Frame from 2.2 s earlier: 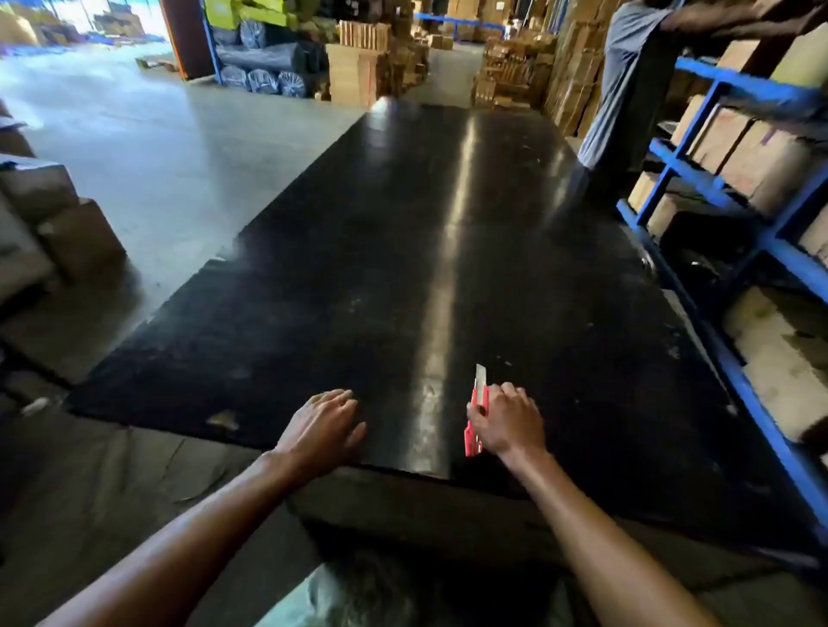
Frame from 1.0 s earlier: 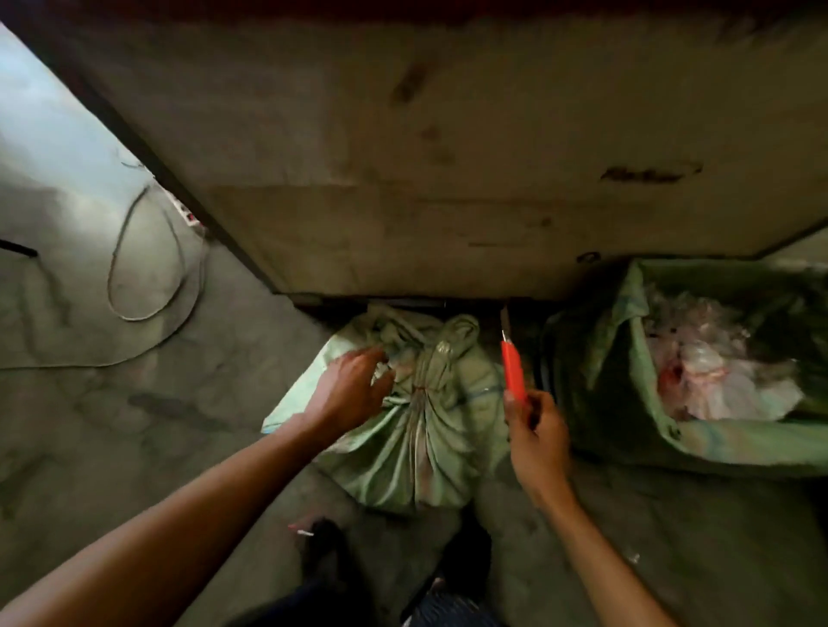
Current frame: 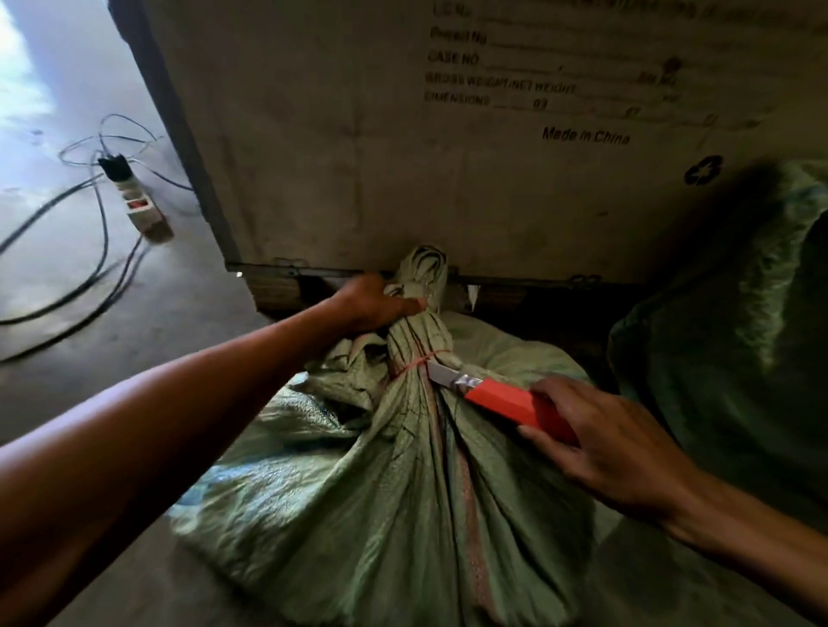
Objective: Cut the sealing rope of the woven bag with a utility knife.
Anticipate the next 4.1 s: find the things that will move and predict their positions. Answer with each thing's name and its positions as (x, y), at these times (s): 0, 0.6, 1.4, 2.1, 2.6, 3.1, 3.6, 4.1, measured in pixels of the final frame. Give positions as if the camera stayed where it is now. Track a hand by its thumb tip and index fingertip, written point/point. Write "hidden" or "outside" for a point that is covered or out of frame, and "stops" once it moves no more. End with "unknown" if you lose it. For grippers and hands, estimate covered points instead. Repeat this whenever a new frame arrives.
red utility knife: (507, 401) (492, 388) (558, 207) (525, 252) (475, 317) (458, 364) (527, 230) (510, 221)
green woven bag: (401, 465) (394, 468) (443, 413) (414, 417) (400, 434) (401, 446) (423, 415) (431, 407)
left hand: (430, 305)/(409, 298) (424, 298)/(400, 303) (480, 286)/(450, 296) (404, 220)/(380, 248) (398, 218)/(373, 250) (380, 220)/(357, 249) (444, 226)/(444, 244) (439, 260)/(435, 259)
right hand: (513, 426)/(516, 379) (490, 407)/(500, 370) (536, 235)/(525, 247) (498, 245)/(494, 238) (448, 311)/(449, 320) (427, 358)/(433, 364) (457, 277)/(483, 235) (448, 288)/(468, 232)

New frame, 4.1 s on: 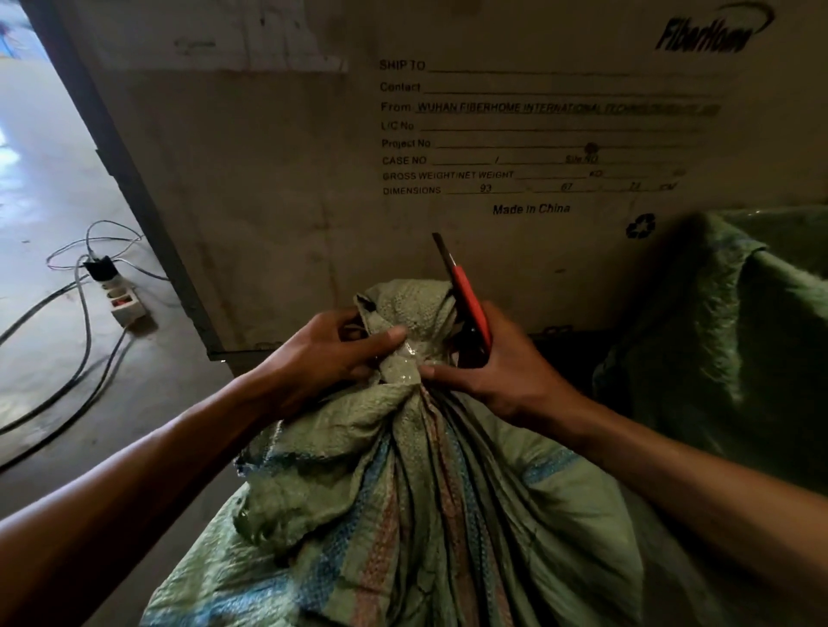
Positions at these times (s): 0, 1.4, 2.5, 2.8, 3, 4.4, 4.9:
red utility knife: (468, 300) (496, 297) (455, 374) (472, 397) (490, 349) (483, 308) (535, 245)
green woven bag: (414, 491) (411, 488) (395, 509) (398, 511) (397, 509) (408, 496) (424, 487)
left hand: (408, 342)/(407, 338) (425, 327)/(419, 318) (403, 319)/(358, 325) (396, 321)/(356, 323) (392, 311)/(354, 313) (430, 325)/(426, 316) (422, 327)/(416, 298)
right hand: (420, 368)/(433, 312) (462, 336)/(473, 309) (441, 377)/(446, 383) (460, 406)/(476, 419) (478, 362)/(481, 369) (459, 350)/(476, 309) (523, 287)/(524, 255)

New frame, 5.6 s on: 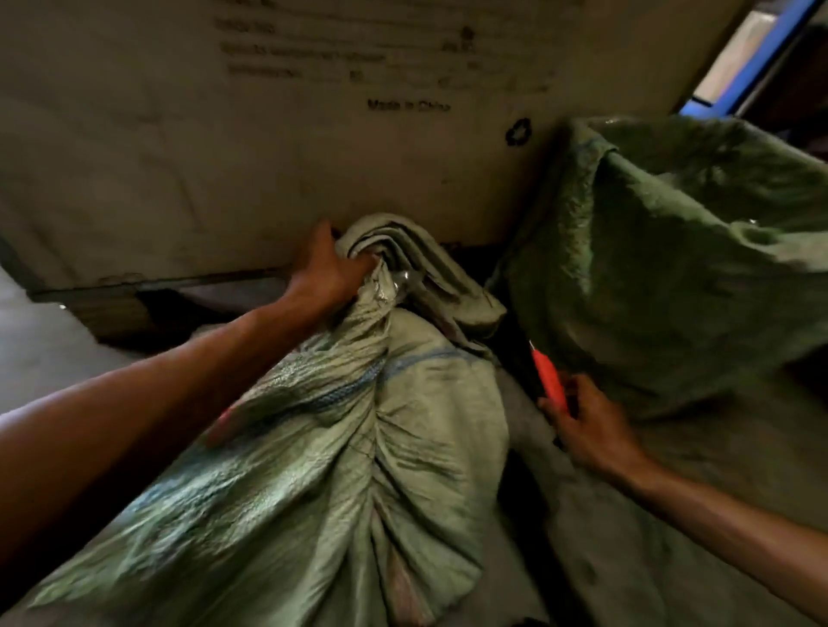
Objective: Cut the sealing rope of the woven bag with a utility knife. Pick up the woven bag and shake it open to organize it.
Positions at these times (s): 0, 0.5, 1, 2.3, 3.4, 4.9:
red utility knife: (550, 381) (553, 499) (547, 500) (547, 500) hidden hidden
green woven bag: (336, 452) (354, 467) (343, 408) hidden hidden hidden
left hand: (379, 249)/(351, 235) (430, 275)/(395, 259) (367, 226)/(374, 213) unknown
right hand: (538, 403)/(550, 396) (542, 522)/(555, 496) (394, 157)/(409, 185) unknown

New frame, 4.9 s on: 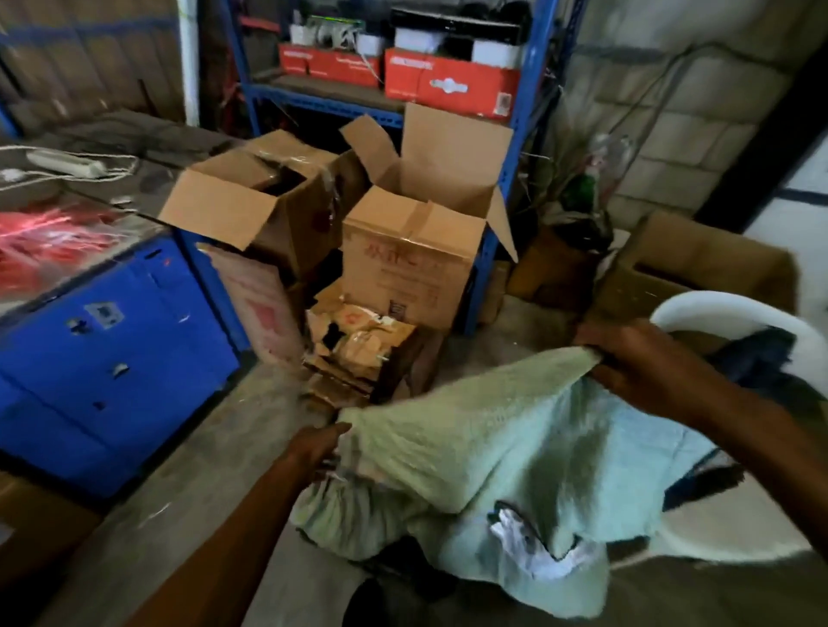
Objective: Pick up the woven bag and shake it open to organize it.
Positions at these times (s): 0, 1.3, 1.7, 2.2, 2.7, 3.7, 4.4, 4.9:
green woven bag: (498, 472) (446, 412) (446, 423) (413, 413) (416, 334) (402, 345) (425, 315) (418, 241)
left hand: (354, 428)/(349, 440) (480, 322)/(483, 310) (474, 362)/(478, 351) (415, 340)/(423, 334) (361, 250)/(371, 254) (339, 248)/(343, 251) (341, 176)/(337, 163) (282, 68)/(276, 60)
right hand: (577, 366)/(556, 357) (491, 414)/(505, 393) (480, 339)/(476, 342) (511, 392)/(514, 383) (481, 260)/(478, 260) (491, 241)/(480, 241) (503, 243)/(516, 191) (525, 97)/(521, 109)

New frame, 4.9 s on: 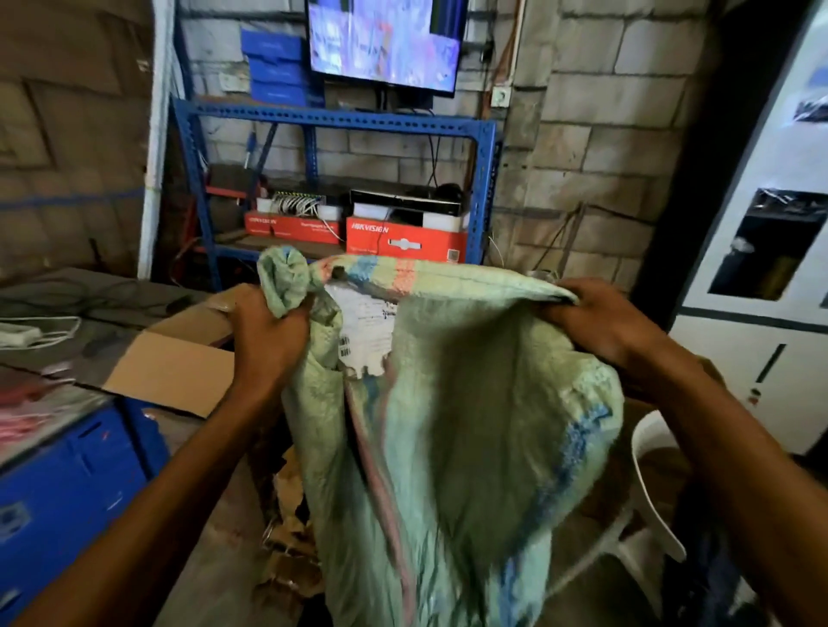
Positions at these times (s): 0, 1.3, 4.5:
green woven bag: (446, 433) (489, 530) hidden
left hand: (304, 282)/(295, 273) (477, 448)/(417, 358) unknown
right hand: (529, 302)/(524, 308) (465, 445)/(445, 396) unknown

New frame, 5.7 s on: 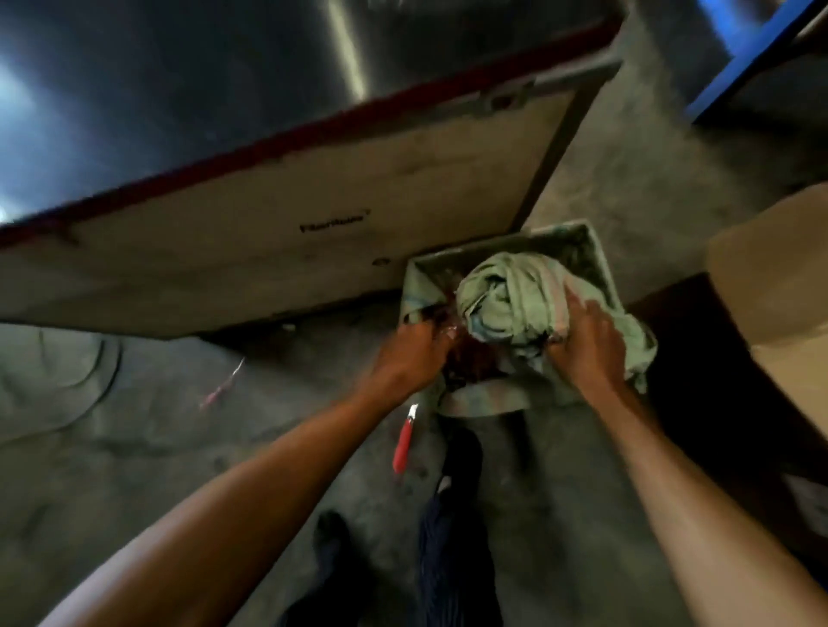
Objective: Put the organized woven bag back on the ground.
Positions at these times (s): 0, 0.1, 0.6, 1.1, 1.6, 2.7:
red utility knife: (405, 440) (405, 440) (405, 440) (405, 438) (386, 440) outside
green woven bag: (537, 308) (527, 312) (488, 354) hidden hidden hidden
left hand: (451, 329)/(436, 342) (426, 351)/(410, 363) (317, 431)/(311, 422) (331, 460)/(326, 457) (292, 465)/(289, 461) outside
right hand: (549, 338)/(568, 287) (525, 343)/(548, 290) (345, 416)/(368, 394) (385, 453)/(406, 450) (367, 442)/(369, 448) outside

